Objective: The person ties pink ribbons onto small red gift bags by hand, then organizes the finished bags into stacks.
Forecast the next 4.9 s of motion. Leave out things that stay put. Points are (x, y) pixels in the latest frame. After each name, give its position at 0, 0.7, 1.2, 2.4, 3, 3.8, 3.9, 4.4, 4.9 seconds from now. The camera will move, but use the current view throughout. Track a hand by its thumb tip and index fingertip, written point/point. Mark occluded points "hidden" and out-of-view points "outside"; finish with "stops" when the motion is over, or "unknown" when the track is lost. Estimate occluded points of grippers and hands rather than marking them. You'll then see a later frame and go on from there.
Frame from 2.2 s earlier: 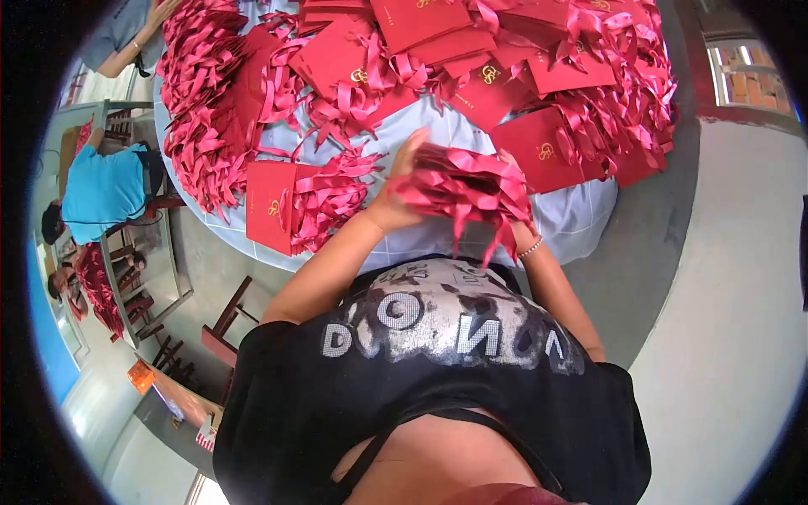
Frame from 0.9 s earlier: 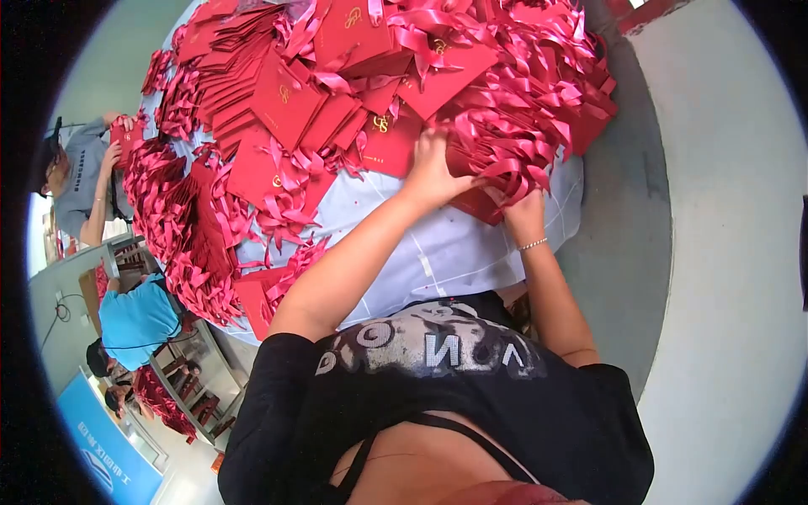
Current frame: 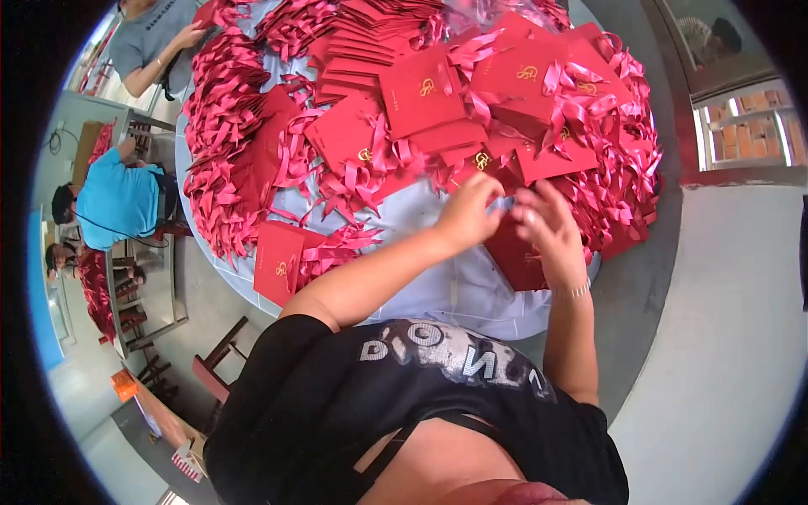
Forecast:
bundle of red gift bags with pink ribbons: (520, 81) (543, 70) (427, 131) (457, 131) (458, 129) (456, 128) (456, 129) (460, 134) (471, 133)
small bunch of red gift bags: hidden hidden hidden hidden (418, 32) (421, 50) outside (407, 47) (455, 123)
left hand: (496, 212)/(496, 195) (454, 148)/(427, 92) (417, 60)/(416, 59) (448, 52)/(464, 33) (393, 29)/(403, 18) (402, 32)/(406, 27) (384, 1)/outside (399, 21)/(411, 9) (450, 119)/(456, 85)
right hand: (525, 213)/(535, 186) (567, 96)/(565, 105) (462, 153)/(466, 161) (478, 149)/(507, 142) (477, 146)/(494, 141) (473, 144)/(488, 140) (472, 145)/(488, 140) (475, 149)/(491, 142) (482, 146)/(495, 133)

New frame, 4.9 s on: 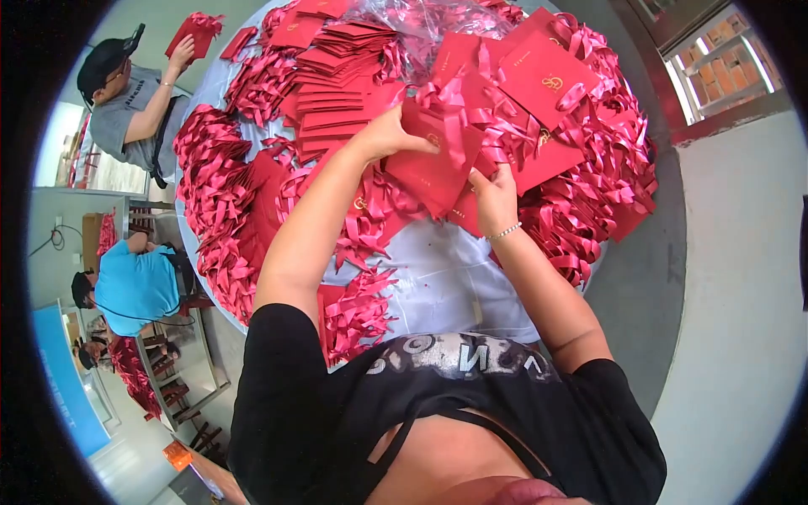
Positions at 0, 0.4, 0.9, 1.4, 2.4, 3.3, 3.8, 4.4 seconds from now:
bundle of red gift bags with pink ribbons: (452, 162) (478, 154) (510, 131) (534, 87) (488, 280) (463, 296) (467, 274) (475, 277)
small bunch of red gift bags: (436, 151) (466, 137) (491, 112) (411, 114) hidden hidden hidden hidden
left hand: (430, 150)/(427, 113) (466, 131)/(460, 92) (490, 102)/(492, 73) (398, 103)/(400, 90) (460, 308)/(457, 260) (413, 282)/(444, 268) (462, 305)/(437, 262) (454, 315)/(430, 263)
right hand: (467, 169)/(476, 152) (502, 155)/(516, 148) (540, 136)/(553, 131) (556, 116)/(555, 124) (495, 344)/(542, 273) (475, 333)/(465, 312) (479, 304)/(487, 283) (501, 280)/(495, 263)

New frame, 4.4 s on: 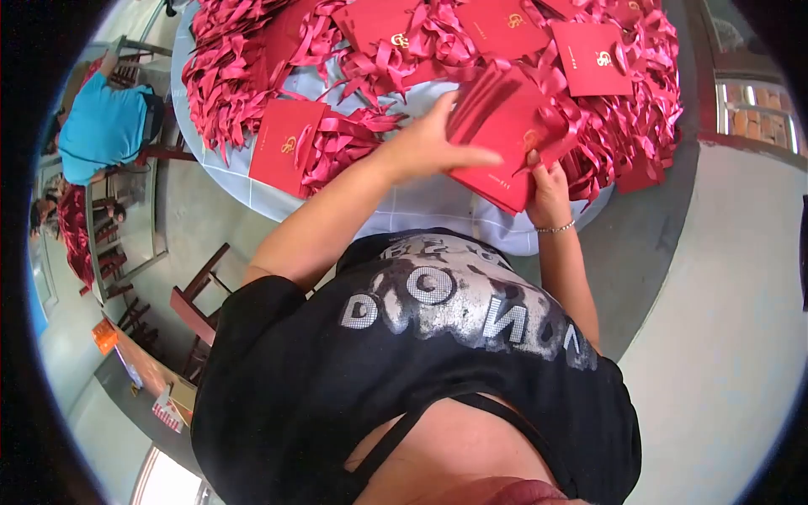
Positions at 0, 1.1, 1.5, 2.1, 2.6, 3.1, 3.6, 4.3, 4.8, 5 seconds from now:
bundle of red gift bags with pink ribbons: (508, 136) (450, 143) (422, 143) (428, 136) (442, 112) (433, 116) (444, 112) (444, 121) (431, 108) (440, 109)
red gift bag with gold logo: (502, 25) (502, 25) (502, 25) (502, 25) (502, 25) (522, 54) (451, 155) hidden hidden hidden
red gift bag with gold logo: hidden hidden outside outside outside outside outside outside (480, 133) (479, 147)
left hand: (480, 159)/(465, 104) (431, 169)/(429, 113) (432, 196)/(365, 119) (431, 174)/(420, 114) (421, 143)/(409, 111) (416, 135)/(399, 106) (436, 134)/(409, 105) (423, 139)/(401, 104) (424, 139)/(405, 108) (439, 138)/(406, 100)
right hand: (530, 154)/(525, 140) (446, 168)/(439, 100) (461, 147)/(439, 110) (453, 139)/(436, 125) (498, 55)/(503, 58) (520, 94)/(518, 99) (451, 167)/(451, 175) (505, 21)/(502, 22) (494, 178)/(489, 182) (473, 181)/(469, 187)

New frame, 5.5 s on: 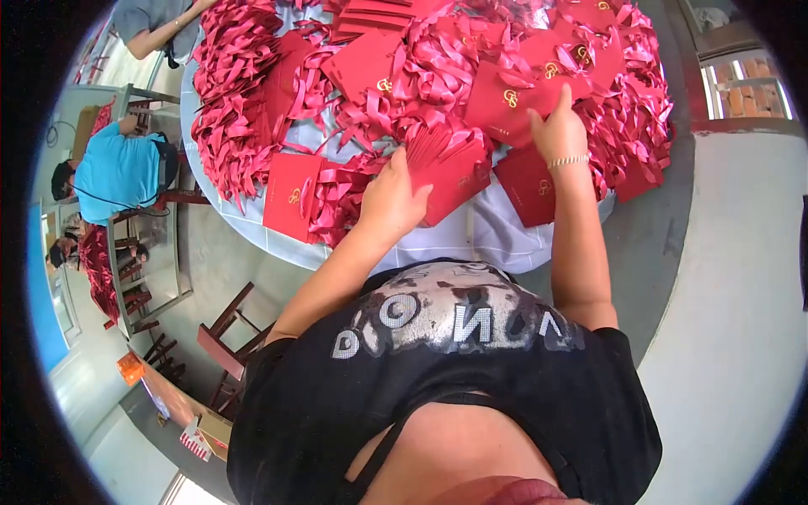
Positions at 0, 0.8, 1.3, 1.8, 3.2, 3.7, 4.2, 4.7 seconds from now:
red gift bag with gold logo: (505, 104) (462, 200) (476, 189) hidden hidden hidden hidden hidden
left hand: (425, 188)/(397, 148) (429, 186)/(394, 145) (449, 205)/(407, 133) (441, 208)/(411, 139) (450, 205)/(410, 141) (455, 201)/(412, 141) (443, 198)/(407, 140) (441, 200)/(407, 142)
right hand: (532, 115)/(563, 93) (493, 207)/(492, 209) (486, 189)/(478, 190) (473, 134)/(452, 126) (440, 242)/(480, 164) (443, 231)/(478, 154) (460, 197)/(496, 157) (452, 205)/(501, 155)

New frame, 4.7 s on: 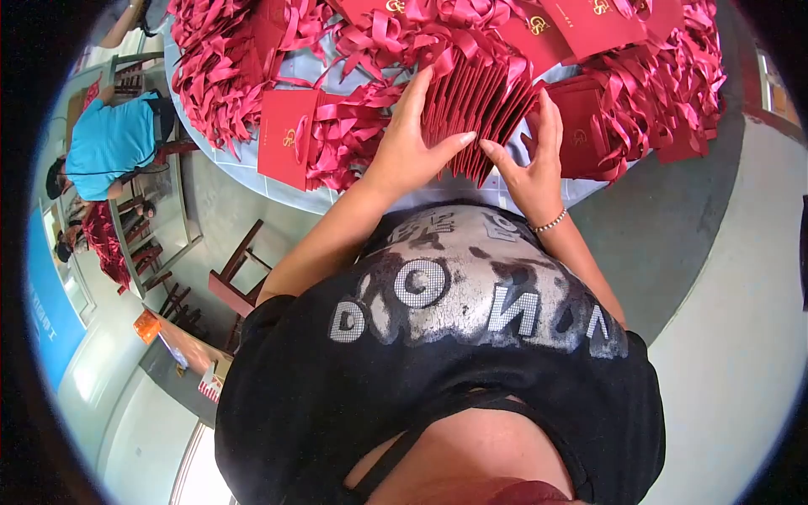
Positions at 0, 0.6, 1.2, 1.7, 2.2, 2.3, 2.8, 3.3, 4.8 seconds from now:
bundle of red gift bags with pink ribbons: (477, 111) (476, 111) (470, 111) (462, 104) (458, 105) (459, 102) (445, 104) (462, 104) (456, 109)
left hand: (467, 141)/(425, 70) (465, 139)/(423, 71) (459, 139)/(426, 75) (450, 134)/(416, 72) (450, 137)/(413, 71) (448, 137)/(409, 69) (432, 134)/(390, 68) (448, 130)/(408, 67) (422, 137)/(408, 110)
right hand: (480, 148)/(542, 94) (483, 151)/(492, 116) (474, 138)/(504, 120) (474, 128)/(496, 117) (492, 132)/(498, 106) (493, 132)/(496, 106) (486, 134)/(488, 109) (498, 134)/(501, 110) (496, 134)/(499, 112)

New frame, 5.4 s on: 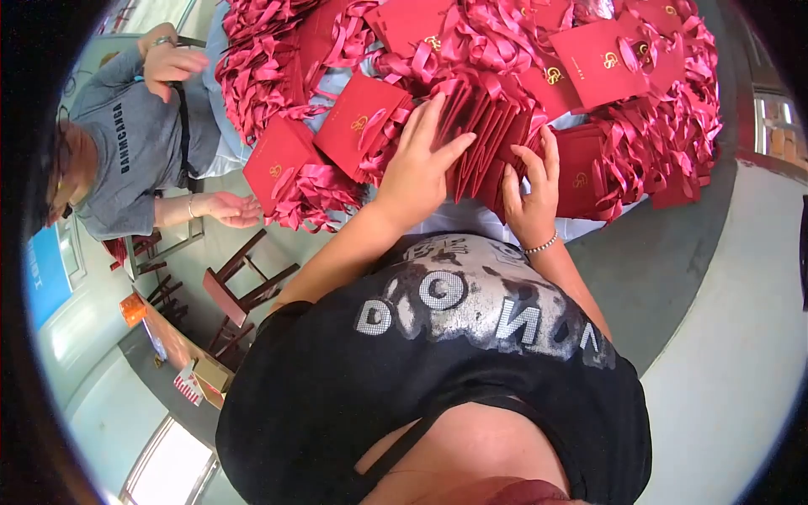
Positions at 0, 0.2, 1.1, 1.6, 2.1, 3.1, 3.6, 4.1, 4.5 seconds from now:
bundle of red gift bags with pink ribbons: (485, 136) (481, 136) (497, 127) (483, 135) (509, 185) (472, 175) (461, 172) (466, 174) (469, 171)
left hand: (438, 158)/(467, 133) (441, 155)/(448, 129) (494, 162)/(462, 88) (481, 145)/(464, 101) (481, 206)/(480, 157) (448, 210)/(410, 171) (479, 184)/(479, 179) (493, 204)/(495, 197) (531, 232)/(542, 219)
right hand: (510, 168)/(514, 148) (508, 169)/(515, 149) (510, 175)/(530, 141) (544, 166)/(551, 154) (540, 226)/(538, 184) (478, 205)/(483, 199) (469, 202)/(478, 203) (522, 218)/(519, 213) (585, 202)/(611, 211)

